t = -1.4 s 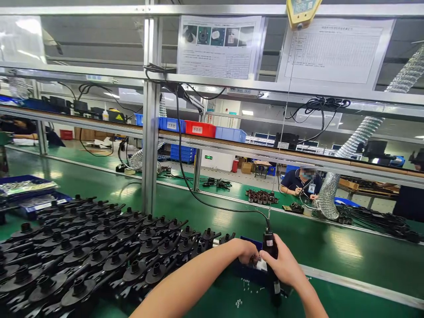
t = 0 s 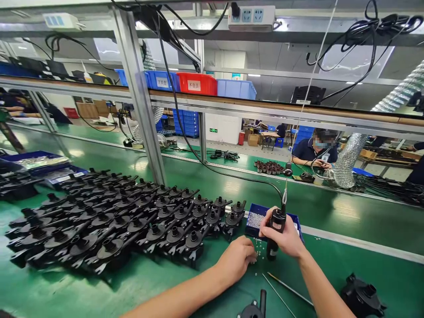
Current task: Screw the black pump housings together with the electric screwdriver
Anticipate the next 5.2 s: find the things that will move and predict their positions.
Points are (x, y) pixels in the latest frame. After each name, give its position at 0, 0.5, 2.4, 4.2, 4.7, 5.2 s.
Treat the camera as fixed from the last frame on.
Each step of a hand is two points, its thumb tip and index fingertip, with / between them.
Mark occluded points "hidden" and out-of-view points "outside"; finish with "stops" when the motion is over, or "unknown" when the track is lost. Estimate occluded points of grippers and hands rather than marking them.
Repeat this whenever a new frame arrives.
black electric screwdriver: (276, 233) (268, 234) (276, 266) (287, 249) (285, 257) (282, 265)
black pump housing: (252, 312) (252, 312) outside hidden hidden hidden
left hand: (252, 259)/(255, 266) (238, 294)/(234, 290) outside/(244, 317) unknown
right hand: (262, 229)/(268, 222) (257, 226)/(264, 221) (258, 256)/(263, 258) (250, 245)/(266, 224) unknown

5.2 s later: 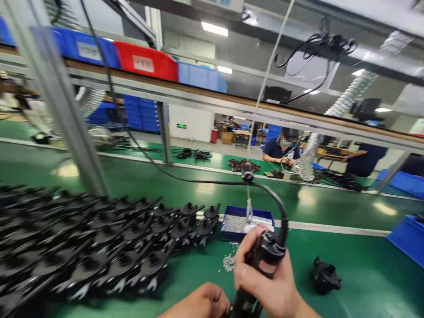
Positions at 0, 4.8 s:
black electric screwdriver: (258, 276) (245, 289)
right hand: (237, 270)/(245, 246) (238, 307)/(222, 259)

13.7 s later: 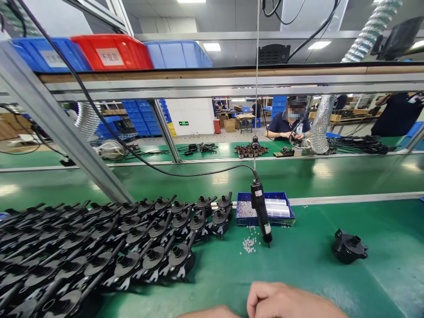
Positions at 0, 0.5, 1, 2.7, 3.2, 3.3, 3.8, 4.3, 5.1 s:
black electric screwdriver: (261, 212) (261, 212) (261, 212) (261, 212) (261, 212) (261, 212) (261, 212) (261, 212) (267, 218)
black pump housing: hidden (231, 272) (262, 282) (257, 280) (260, 281) (261, 279) (262, 277) (262, 273) (266, 277)
right hand: outside (271, 303)/(267, 296) (277, 261)/(271, 246) unknown

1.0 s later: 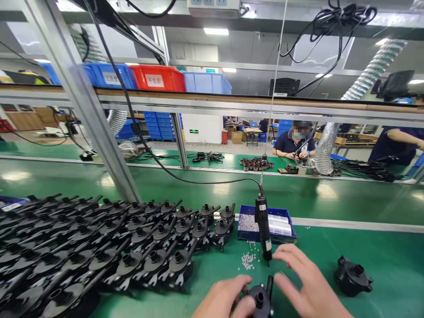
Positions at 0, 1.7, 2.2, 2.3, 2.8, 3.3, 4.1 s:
black pump housing: (259, 302) (254, 299) (257, 300) (258, 299) (259, 297) (259, 293) (263, 298)
left hand: (251, 300)/(253, 283) (244, 286)/(253, 292) (229, 269)/(238, 269) (230, 266)/(239, 267) (235, 265)/(237, 270) (242, 286)/(240, 289) (261, 301)/(249, 285)

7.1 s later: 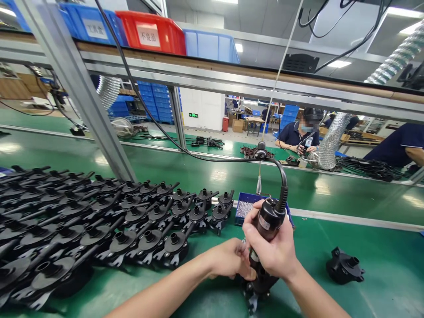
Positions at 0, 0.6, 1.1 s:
black electric screwdriver: (265, 234) (288, 241) (274, 231)
left hand: (253, 275)/(249, 266) (248, 262)/(258, 255) unknown
right hand: (247, 222)/(255, 210) (268, 223)/(278, 208) (256, 220)/(265, 210)

